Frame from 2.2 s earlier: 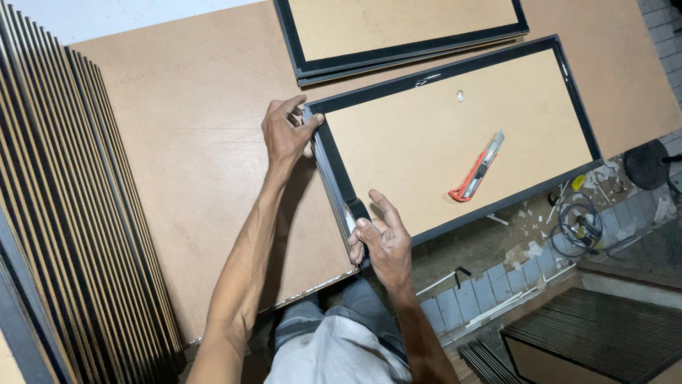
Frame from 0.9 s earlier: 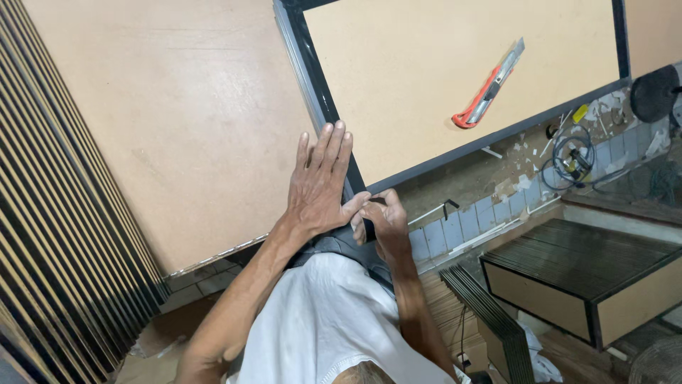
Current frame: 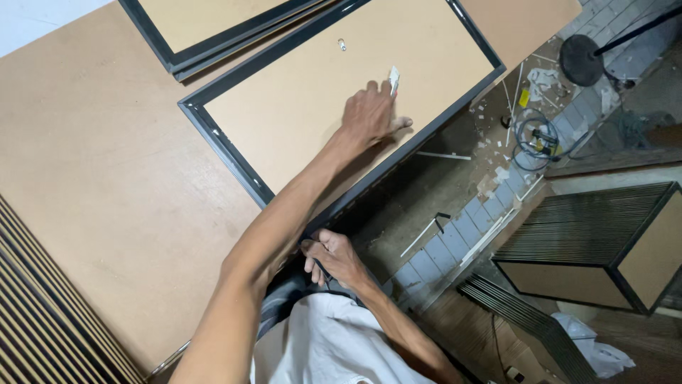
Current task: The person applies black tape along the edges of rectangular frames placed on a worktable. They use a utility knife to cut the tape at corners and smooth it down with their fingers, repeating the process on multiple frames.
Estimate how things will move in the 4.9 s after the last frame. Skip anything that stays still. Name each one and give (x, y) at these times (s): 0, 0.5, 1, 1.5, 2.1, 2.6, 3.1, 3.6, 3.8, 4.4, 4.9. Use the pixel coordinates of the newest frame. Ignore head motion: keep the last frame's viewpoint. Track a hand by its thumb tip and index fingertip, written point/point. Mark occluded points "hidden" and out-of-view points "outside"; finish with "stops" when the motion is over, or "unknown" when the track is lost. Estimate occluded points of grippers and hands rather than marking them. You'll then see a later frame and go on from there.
red utility knife: (386, 105) (295, 238) (261, 211) (260, 215) (254, 268) (343, 127) (370, 59) stops
roll of black tape: (318, 259) (320, 261) (320, 248) (418, 182) (502, 67) (488, 57) (446, 66) (406, 128) (392, 129) (482, 55) (500, 49)
dark-edged rectangular frame with tan backing: (343, 91) (343, 91) (343, 91) (351, 93) (325, 115) (352, 91) stops
left hand: (398, 116)/(378, 90) (301, 250)/(310, 211) (301, 220)/(243, 184) (309, 234)/(236, 192) (278, 273)/(256, 276) (351, 118)/(297, 112) (438, 66)/(425, 65) (279, 223)/(274, 230) (266, 222)/(261, 228) (271, 237)/(247, 255) unknown
right hand: (306, 241)/(307, 250) (308, 240)/(311, 249) (316, 242)/(319, 250) (427, 167)/(423, 165) (488, 85)/(496, 53) (490, 63)/(482, 50) (447, 75)/(426, 76) (414, 124)/(377, 113) (401, 125)/(365, 113) (476, 59)/(449, 49) (489, 59)/(482, 53)

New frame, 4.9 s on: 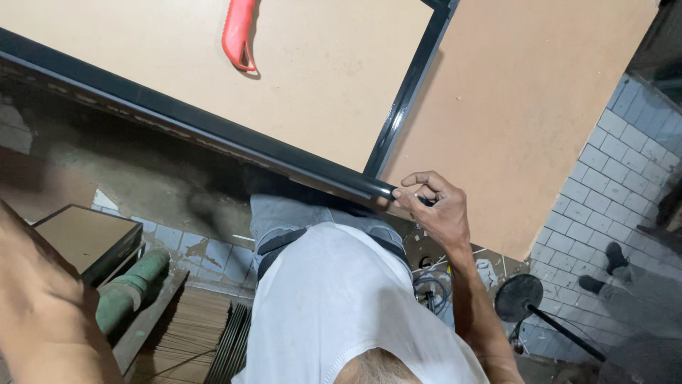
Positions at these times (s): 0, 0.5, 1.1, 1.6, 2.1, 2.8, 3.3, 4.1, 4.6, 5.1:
red utility knife: (241, 21) (241, 21) (241, 21) (241, 21) (328, 163) (304, 212) outside outside outside outside
roll of black tape: (418, 198) (397, 194) (403, 191) (394, 190) (382, 203) (399, 211) (394, 184) (481, 5) (470, 25) (470, 21)
dark-edged rectangular frame with tan backing: (213, 37) (213, 37) (213, 37) (213, 37) (213, 37) (213, 37) outside outside outside outside
right hand: (400, 193)/(406, 182) (382, 188)/(385, 179) (392, 186)/(395, 177) (387, 188)/(386, 183) (365, 194)/(361, 202) (377, 205)/(381, 195) (368, 181)/(395, 168) (448, 19)/outside (437, 43)/(470, 14) (441, 38)/(475, 8)

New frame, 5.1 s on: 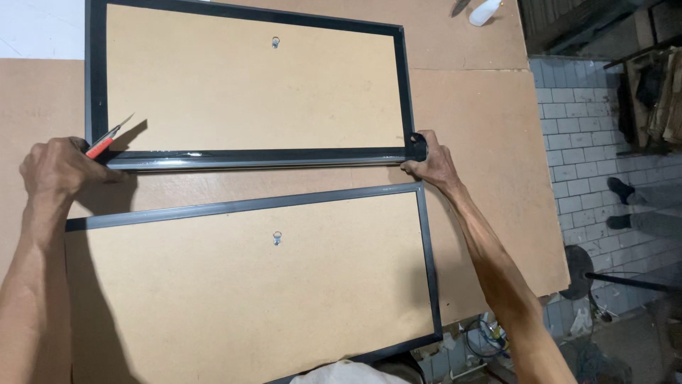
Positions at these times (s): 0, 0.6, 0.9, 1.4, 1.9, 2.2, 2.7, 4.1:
red utility knife: (99, 147) (225, 253) (313, 327) stops
roll of black tape: (418, 147) (530, 198) (539, 265) (393, 274) (390, 231) (373, 188) (370, 183) (434, 186)
left hand: (126, 177)/(88, 168) (247, 270)/(234, 227) (349, 324)/(334, 294) (378, 272)/(372, 262) (69, 257)/(68, 261) (51, 209)/(42, 214) (50, 213)/(38, 218) (151, 219)/(108, 195)
right hand: (404, 166)/(416, 138) (526, 187)/(546, 184) (539, 261)/(547, 250) (384, 285)/(370, 269) (392, 236)/(378, 202) (372, 187)/(361, 158) (370, 181)/(360, 153) (418, 189)/(419, 182)

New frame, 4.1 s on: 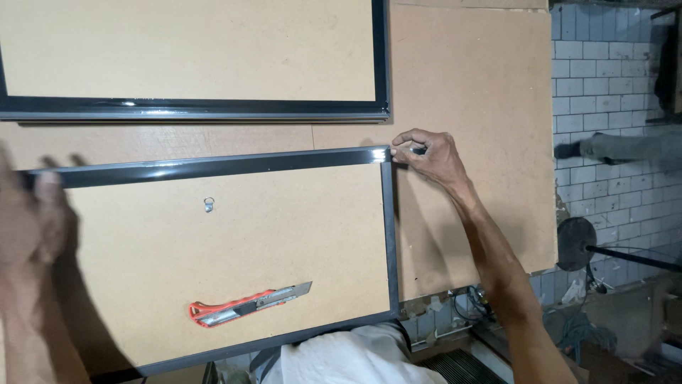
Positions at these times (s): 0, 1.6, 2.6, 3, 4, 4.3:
red utility knife: (248, 305) (248, 305) (375, 202) (377, 199) (261, 270) (261, 270)
roll of black tape: (413, 150) (405, 146) (393, 155) (391, 151) (382, 275) (384, 283)
right hand: (394, 153)/(397, 145) (393, 137)/(389, 132) (377, 142)/(376, 147) (381, 142)/(380, 146) (381, 275)/(394, 246) (384, 287)/(399, 255)

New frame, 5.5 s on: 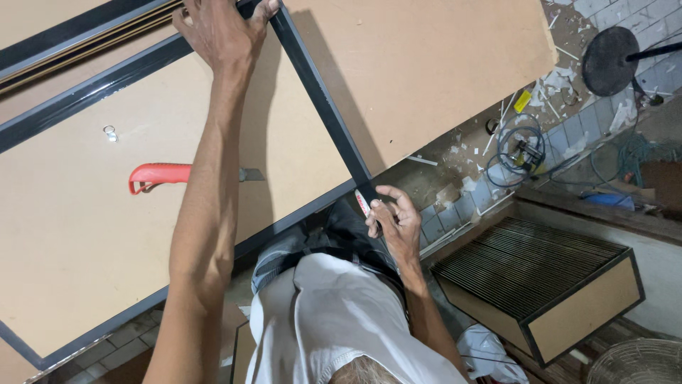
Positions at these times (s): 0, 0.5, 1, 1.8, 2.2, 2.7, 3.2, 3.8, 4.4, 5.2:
red utility knife: (186, 175) (186, 175) (186, 175) (327, 203) (319, 190) (326, 173) (333, 157) (142, 209) (139, 222) (139, 222)
roll of black tape: (372, 206) (372, 206) (371, 208) (363, 204) (368, 207) outside outside (363, 250) (71, 327) (59, 320)
left hand: (276, 8)/outside (371, 181)/(329, 112) (262, 134)/(239, 79) (319, 209)/(348, 175) (342, 199)/(361, 166) (405, 187)/(429, 166) (338, 172)/(351, 150) (172, 224)/(146, 192) (37, 345)/(24, 298) outside
right hand: (373, 203)/(377, 190) (366, 190)/(370, 185) (366, 186)/(363, 186) (363, 187)/(358, 190) (363, 196)/(362, 202) (576, 379)/(592, 383) outside (372, 267)/(387, 233) (73, 338)/(93, 289) (50, 339)/(75, 280)

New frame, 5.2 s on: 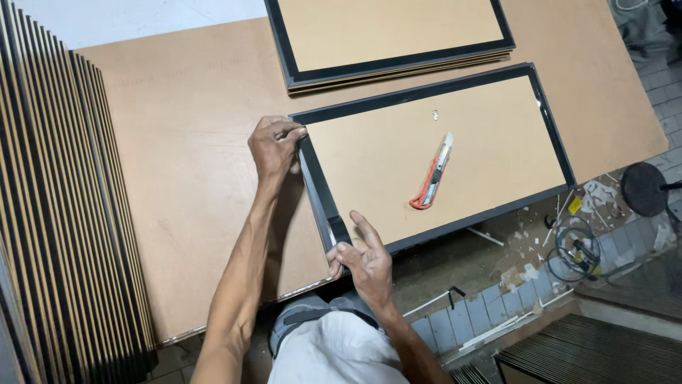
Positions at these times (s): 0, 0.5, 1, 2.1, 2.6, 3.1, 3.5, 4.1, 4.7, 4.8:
red utility knife: (434, 173) (434, 173) (434, 173) (434, 173) (434, 173) (395, 223) (290, 291) (309, 254) (262, 260) (261, 262)
roll of black tape: (341, 239) (335, 233) (364, 299) (346, 290) (338, 291) (335, 290) (341, 294) (430, 288) (546, 176) (543, 175)
dark-edged rectangular frame with tan backing: (437, 160) (437, 160) (437, 160) (437, 160) (437, 160) (437, 160) (437, 160) (417, 163) (383, 167) (385, 165)
left hand: (302, 131)/(299, 126) (306, 128)/(300, 118) (310, 121)/(296, 117) (352, 252)/(331, 194) (395, 173)/(373, 156) (389, 223)/(413, 207) (279, 293)/(306, 256) (327, 266)/(300, 240) (274, 275)/(260, 257) (274, 277)/(259, 263)
right hand: (342, 248)/(354, 214) (337, 235)/(352, 204) (378, 305)/(382, 285) (347, 277)/(345, 274) (336, 272)/(332, 283) (330, 276)/(327, 284) (335, 276)/(331, 283) (443, 285)/(439, 270) (536, 192)/(552, 167) (536, 192)/(550, 167)

